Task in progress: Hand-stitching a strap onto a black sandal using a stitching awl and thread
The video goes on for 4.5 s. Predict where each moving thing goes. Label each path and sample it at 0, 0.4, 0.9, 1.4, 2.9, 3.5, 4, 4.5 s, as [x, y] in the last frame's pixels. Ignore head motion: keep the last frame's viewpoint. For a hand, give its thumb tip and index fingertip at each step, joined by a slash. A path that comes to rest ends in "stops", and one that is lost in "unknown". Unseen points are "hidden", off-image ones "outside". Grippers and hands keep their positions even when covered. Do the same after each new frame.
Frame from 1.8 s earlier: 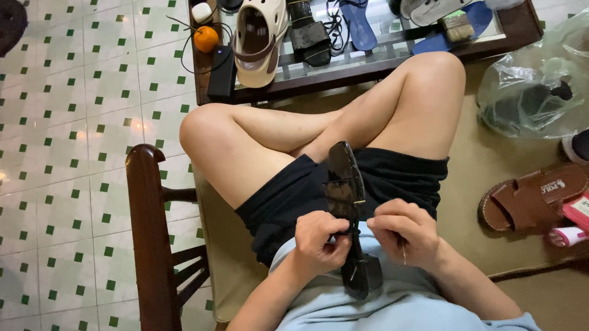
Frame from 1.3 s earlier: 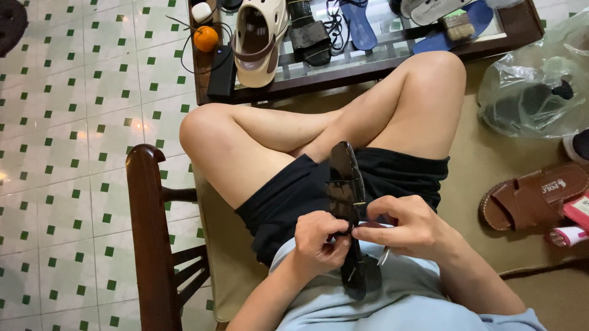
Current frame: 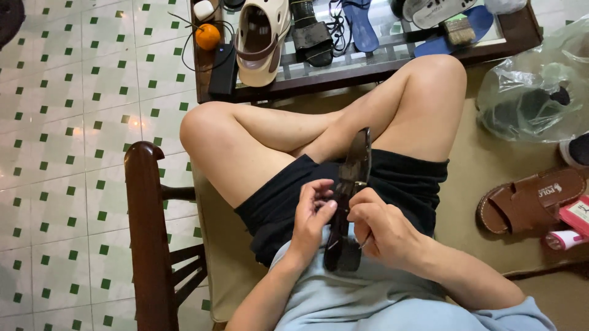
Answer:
black heeled sandal with rubber bands: [348, 200] [342, 200] [342, 198] [341, 196] [333, 194] [325, 193] [315, 191] [318, 192]
long black cord: hidden hidden hidden [387, 210] [375, 223] [368, 217] [408, 200] hidden
left hand: [333, 203]/[333, 185] [334, 195]/[332, 175] [332, 195]/[324, 161] [329, 199]/[310, 156] [331, 209]/[299, 160] [325, 210]/[289, 162] [314, 209]/[278, 161] [317, 213]/[280, 161]
right hand: [360, 224]/[346, 220] [357, 215]/[351, 215] [364, 204]/[351, 207] [381, 195]/[382, 189] [364, 203]/[369, 204] [349, 209]/[349, 189] [415, 169]/[411, 185] [370, 203]/[354, 189]

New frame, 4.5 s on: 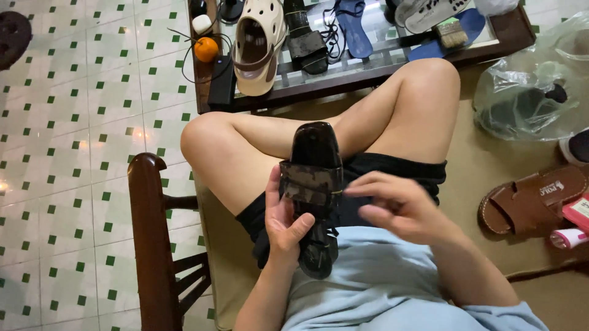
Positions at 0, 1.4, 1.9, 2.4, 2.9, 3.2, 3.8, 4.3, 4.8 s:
black heeled sandal with rubber bands: [314, 198] [299, 192] [295, 188] [315, 190] [322, 191] [324, 195] [317, 195] [320, 199] [339, 192]
thin metal stitching awl: hidden hidden [324, 267] [321, 275] [322, 288] [344, 234] [369, 171] [374, 154] [387, 153]
left hand: [313, 218]/[276, 168] [299, 217]/[252, 175] [299, 211]/[254, 180] [311, 200]/[304, 199] [329, 218]/[310, 201] [329, 223]/[310, 203] [312, 226]/[301, 197] [301, 228]/[305, 199] [302, 208]/[327, 204]
right hand: [363, 206]/[347, 193] [326, 229]/[325, 206] [324, 227]/[327, 228] [317, 239]/[320, 233] [315, 262]/[319, 256] [358, 218]/[353, 216] [362, 169]/[359, 168] [351, 161]/[335, 142] [344, 163]/[344, 159]

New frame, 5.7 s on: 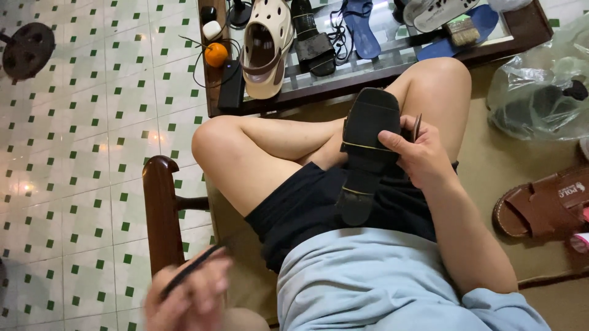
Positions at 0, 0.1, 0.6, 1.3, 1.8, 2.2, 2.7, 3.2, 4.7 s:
black heeled sandal with rubber bands: [366, 154] [366, 155] [356, 169] [355, 179] [353, 187] [352, 191] [350, 192] [345, 195] [344, 199]
thin metal stitching awl: [417, 128] [417, 127] [397, 136] [406, 148] [408, 155] [406, 159] [400, 163] [391, 164] [356, 239]
long black cord: [195, 265] [179, 283] [246, 250] [329, 208] [332, 207] [328, 199] [324, 197] [317, 197] [317, 223]
left hand: [185, 302]/[188, 308] [154, 312]/[161, 314] unknown
right hand: [382, 134]/[384, 130] [382, 134]/[385, 131] [360, 141]/[367, 141] [369, 161]/[372, 157] [370, 169]/[370, 163] [369, 173]/[369, 169] [360, 171]/[360, 166] [353, 175]/[352, 170] [343, 212]/[340, 213]

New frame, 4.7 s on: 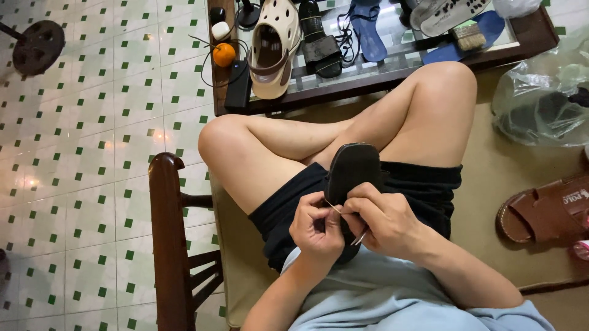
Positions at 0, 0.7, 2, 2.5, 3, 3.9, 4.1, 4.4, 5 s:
black heeled sandal with rubber bands: [350, 198] [354, 200] [348, 203] [350, 220] [342, 208] [358, 188] [360, 190] stops
thin metal stitching awl: [361, 237] [372, 243] hidden hidden hidden hidden hidden hidden hidden
long black cord: [322, 221] [322, 213] hidden hidden [415, 83] [322, 146] [322, 149] [318, 147] [295, 157]
left hand: [335, 202]/[332, 217] [343, 208]/[327, 217] [342, 204]/[341, 190] [348, 220]/[350, 203] [337, 204]/[335, 185] [312, 156]/[323, 162] [332, 158]/[334, 162] [321, 157]/[324, 166] [281, 145]/[293, 156]

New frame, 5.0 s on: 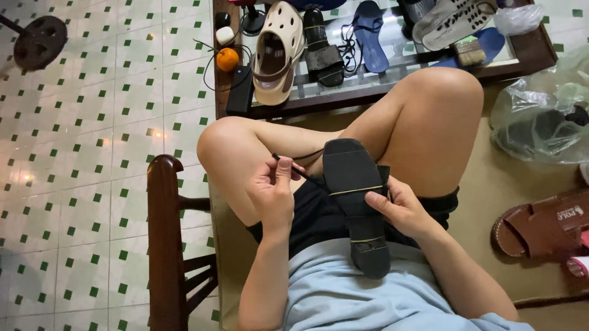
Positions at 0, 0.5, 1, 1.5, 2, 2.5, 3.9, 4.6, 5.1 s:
black heeled sandal with rubber bands: [359, 204] [356, 194] [381, 172] [376, 180] [375, 186] [369, 186] [340, 202] [342, 205] [345, 207]
thin metal stitching awl: hidden hidden hidden hidden hidden hidden [367, 226] [359, 237] [375, 238]
long black cord: [296, 167] [269, 188] [198, 264] [309, 184] [351, 212] [351, 255] [334, 297] [333, 294] [334, 292]
left hand: [284, 155]/[294, 166] [283, 190]/[287, 191] outside/[102, 311] [289, 197]/[291, 179] [342, 188]/[349, 206] [380, 277]/[374, 298] [331, 220]/[325, 193] [326, 219]/[329, 194] [333, 219]/[331, 197]
right hand: [372, 191]/[362, 185] [364, 178]/[359, 176] [391, 158]/[390, 159] [389, 176]/[384, 156] [392, 181]/[387, 161] [381, 179]/[377, 171] [333, 225]/[342, 217] [344, 227]/[339, 232] [351, 223]/[347, 223]

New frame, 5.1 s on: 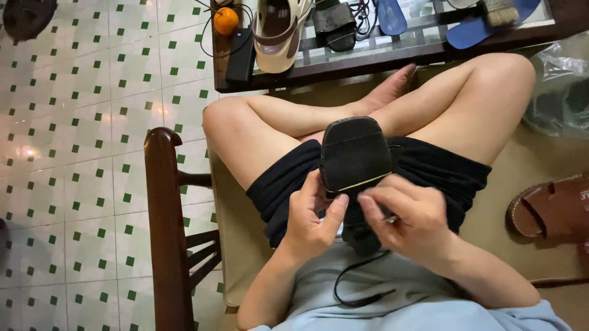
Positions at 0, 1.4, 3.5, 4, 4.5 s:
black heeled sandal with rubber bands: [357, 184] [356, 183] [302, 152] [328, 175] [330, 187]
thin metal stitching awl: [391, 219] hidden hidden [362, 200] [350, 239]
left hand: [343, 197]/[341, 173] [344, 190]/[336, 176] [296, 162]/[286, 155] [322, 183]/[312, 171] [324, 193]/[316, 178]

